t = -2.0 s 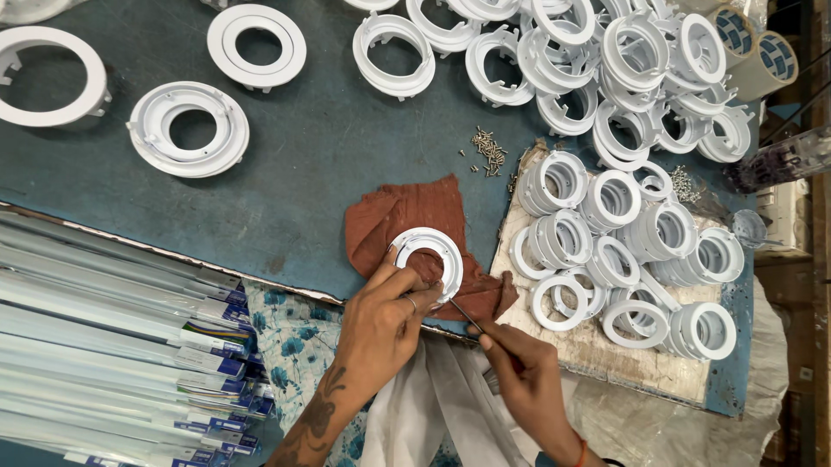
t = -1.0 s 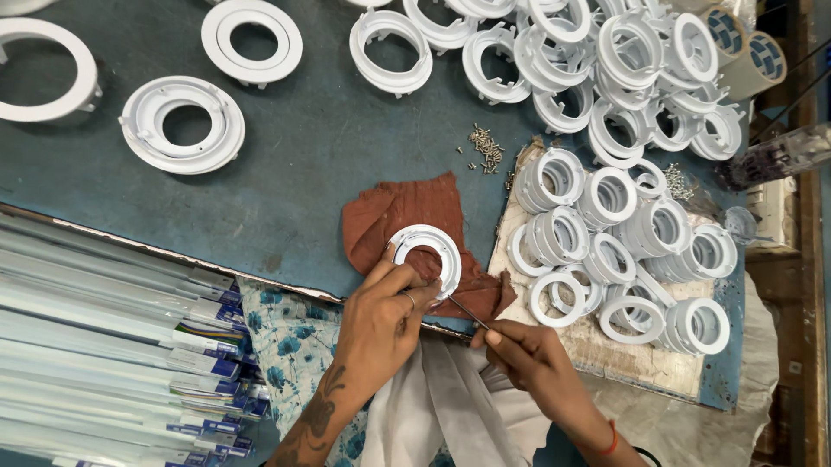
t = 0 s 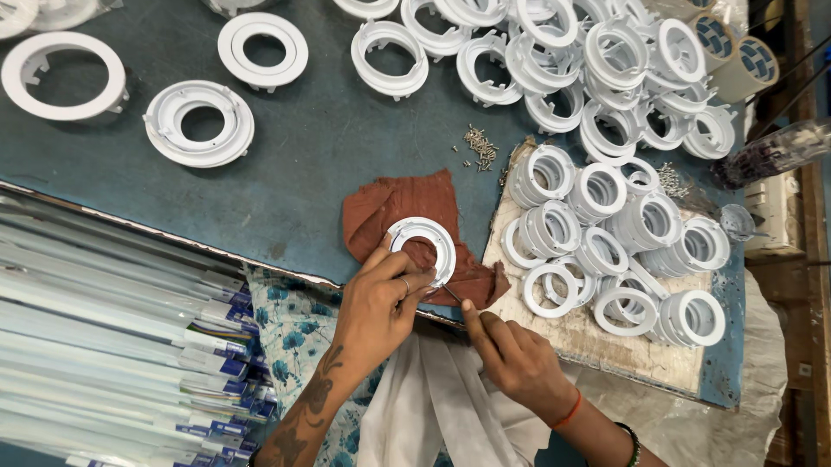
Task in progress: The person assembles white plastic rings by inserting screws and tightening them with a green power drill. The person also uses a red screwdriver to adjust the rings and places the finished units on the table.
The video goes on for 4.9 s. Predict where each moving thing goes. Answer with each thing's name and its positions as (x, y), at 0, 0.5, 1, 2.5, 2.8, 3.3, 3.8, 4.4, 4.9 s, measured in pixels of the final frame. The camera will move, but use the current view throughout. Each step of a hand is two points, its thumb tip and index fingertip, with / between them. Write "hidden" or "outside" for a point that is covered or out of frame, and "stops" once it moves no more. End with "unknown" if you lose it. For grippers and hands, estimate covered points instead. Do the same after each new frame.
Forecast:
white outer ring with tabs: (421, 253) (420, 255) (420, 253) (616, 350) (619, 359) (636, 366) (636, 360) stops
red-handled screwdriver: (473, 314) (478, 306) (518, 271) (446, 215) stops
left hand: (424, 285)/(435, 273) (422, 287)/(434, 274) (423, 288)/(435, 275) (595, 356)/(611, 335) (617, 373)/(614, 346) (630, 377)/(637, 353) (632, 371)/(644, 353) (631, 366)/(640, 350) (633, 364)/(647, 346)
right hand: (495, 335)/(469, 301) (489, 308)/(468, 298) (519, 293)/(510, 262) outside outside outside outside outside outside

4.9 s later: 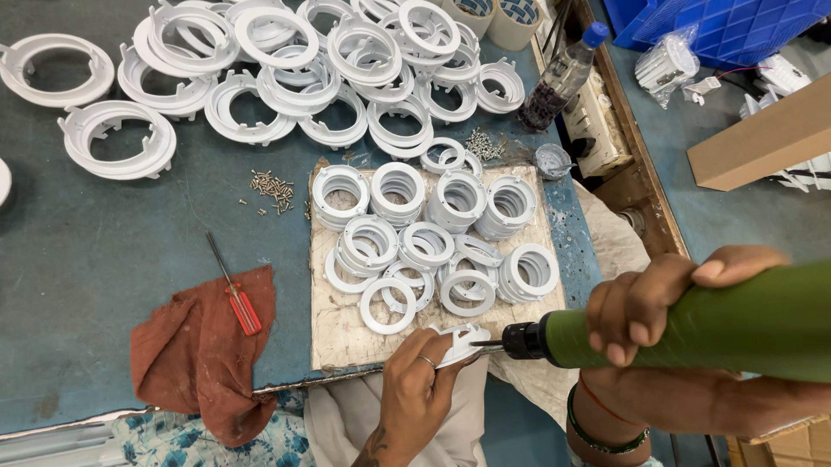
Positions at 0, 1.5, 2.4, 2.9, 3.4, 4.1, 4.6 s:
white outer ring with tabs: (460, 348) (459, 347) (456, 344) (455, 343) (451, 348) (411, 344) (462, 328)
green power drill: (682, 327) (670, 337) (684, 333) (670, 334) (685, 305) (748, 111) (748, 111)
left hand: (461, 355)/(464, 334) (456, 355)/(455, 336) (452, 354)/(456, 335) (450, 353)/(452, 331) (446, 357)/(444, 338) (374, 354)/(386, 334) (424, 356)/(402, 304)
right hand: outside/(697, 299) outside/(679, 307) outside/(705, 296) outside/(697, 297) outside/(741, 263) (440, 369)/(445, 321) (489, 348)/(483, 316)

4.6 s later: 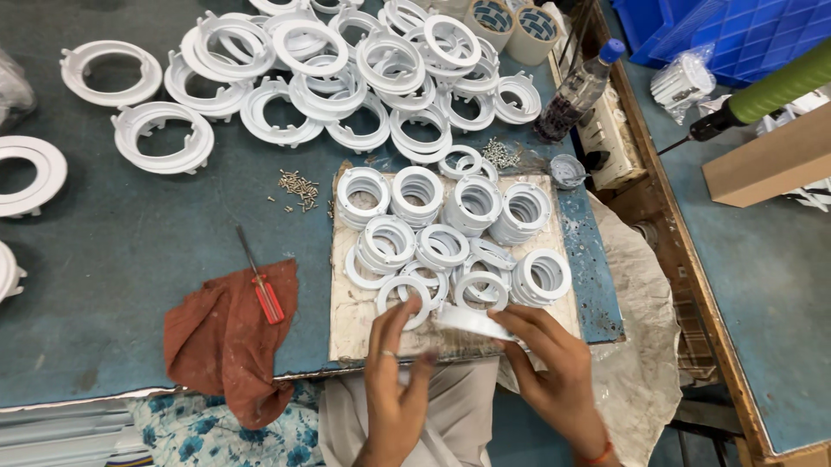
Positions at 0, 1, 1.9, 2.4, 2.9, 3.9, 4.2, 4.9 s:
white outer ring with tabs: (474, 324) (491, 334) (491, 328) (493, 328) (490, 327) (486, 317) stops
green power drill: (773, 93) (823, 186) (719, 297) (694, 296) (684, 301) (697, 301) (722, 301) (719, 309)
left hand: (436, 348)/(417, 298) (487, 346)/(485, 319) (500, 342)/(490, 326) (495, 340)/(483, 330) (496, 337)/(482, 328) (491, 327)/(484, 314) stops
right hand: (499, 345)/(495, 313) outside/(797, 155) outside/(726, 295) outside/(714, 295) outside/(725, 302) outside/(693, 299) outside/(713, 296) outside/(701, 307)

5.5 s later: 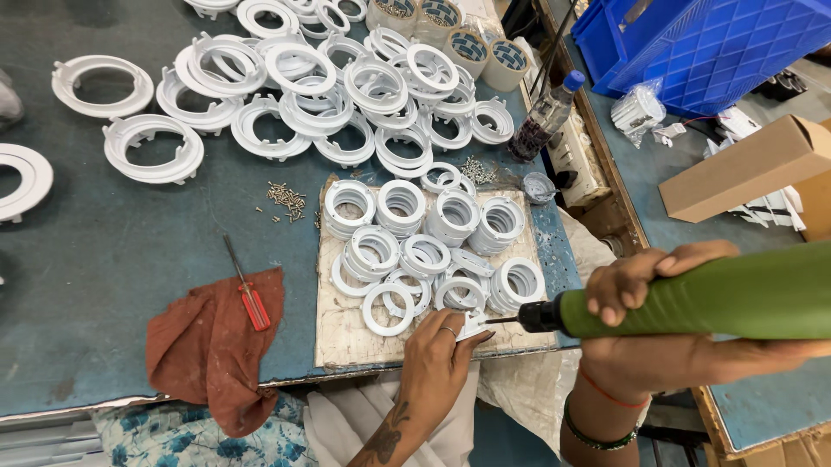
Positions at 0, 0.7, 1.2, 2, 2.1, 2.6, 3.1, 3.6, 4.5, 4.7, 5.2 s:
white outer ring with tabs: (471, 327) (428, 351) (176, 332) (134, 271) (124, 272) (221, 340) stops
white inner ring insert: hidden hidden (178, 331) (137, 271) (126, 271) (222, 338) (221, 336) (218, 331) (291, 349) (302, 356) (306, 355)
green power drill: (688, 301) (708, 227) hidden hidden hidden hidden hidden hidden hidden hidden hidden
rust-red cloth: (216, 348) (216, 348) (216, 348) (232, 345) (225, 343) (226, 326) stops
left hand: (476, 335)/(465, 324) (421, 368)/(414, 346) (133, 349)/(146, 325) (97, 269)/(125, 254) (86, 273)/(110, 255) (231, 366)/(228, 340) (262, 383)/(191, 298) (260, 360)/(174, 280) (275, 378)/(267, 345) (298, 394)/(287, 364) (294, 396)/(294, 368)
right hand: (815, 371)/(659, 296) (644, 271)/(623, 239) (517, 273)/(501, 264) (308, 305)/(284, 289) (299, 309)/(277, 293) (285, 353)/(273, 338) (263, 348)/(247, 330) (234, 371)/(233, 353) (330, 325)/(300, 329) (335, 330)/(307, 320) (334, 367)/(316, 343)

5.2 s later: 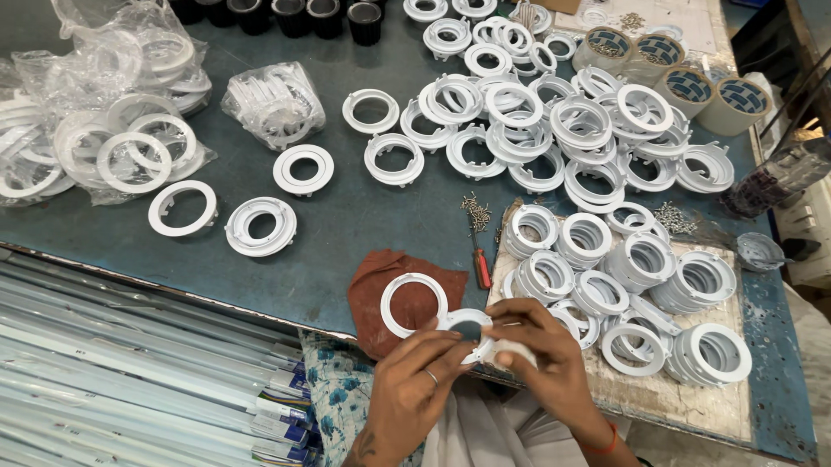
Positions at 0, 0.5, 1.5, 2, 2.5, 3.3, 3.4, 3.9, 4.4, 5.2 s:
white outer ring with tabs: (414, 305) (414, 305) (411, 306) (411, 306) (410, 300) (412, 297) (412, 297) (434, 291) (517, 335) (535, 351)
white inner ring insert: (478, 339) (436, 326) (414, 304) (414, 304) (412, 300) (416, 304) (417, 304) (437, 292) (516, 326) (532, 344)
left hand: (464, 367)/(471, 344) (430, 359)/(442, 336) (400, 330)/(412, 313) (402, 330)/(410, 316) (409, 339)/(411, 322) (419, 335)/(419, 326) (420, 336)/(420, 326) (449, 327)/(439, 305) (513, 357)/(512, 331) (516, 366)/(522, 341)
right hand: (497, 358)/(485, 333) (455, 357)/(452, 336) (433, 328)/(431, 312) (435, 327)/(430, 312) (444, 329)/(431, 312) (445, 327)/(432, 309) (446, 326)/(432, 309) (469, 321)/(460, 305) (536, 346)/(528, 329) (551, 357)/(544, 344)

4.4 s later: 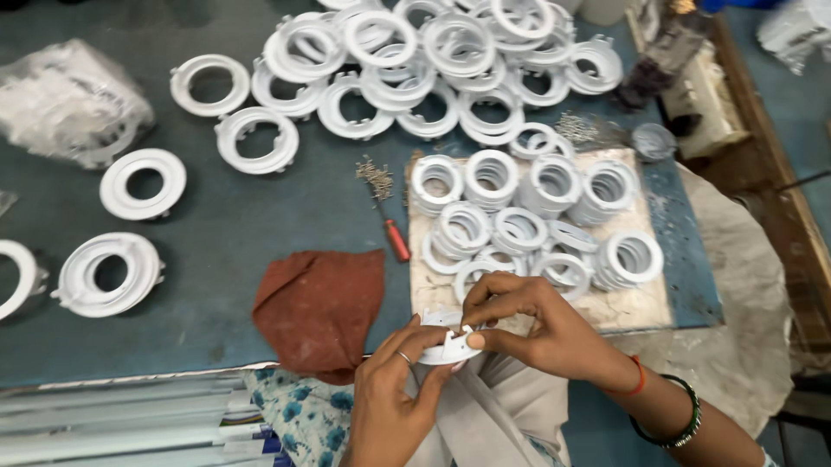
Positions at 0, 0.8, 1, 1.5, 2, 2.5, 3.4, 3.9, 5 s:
white outer ring with tabs: (448, 344) (474, 350) (474, 346) (465, 347) (467, 350) (464, 349) (459, 348) stops
white inner ring insert: (447, 330) (470, 339) (470, 336) (462, 335) stops
right hand: (471, 350)/(460, 331) (491, 353)/(483, 338) (487, 361)/(478, 338) (490, 361)/(480, 334) (495, 362)/(483, 337) (494, 363)/(482, 339) (410, 211)/(404, 208) (390, 205)/(380, 204) (390, 198)/(389, 197)

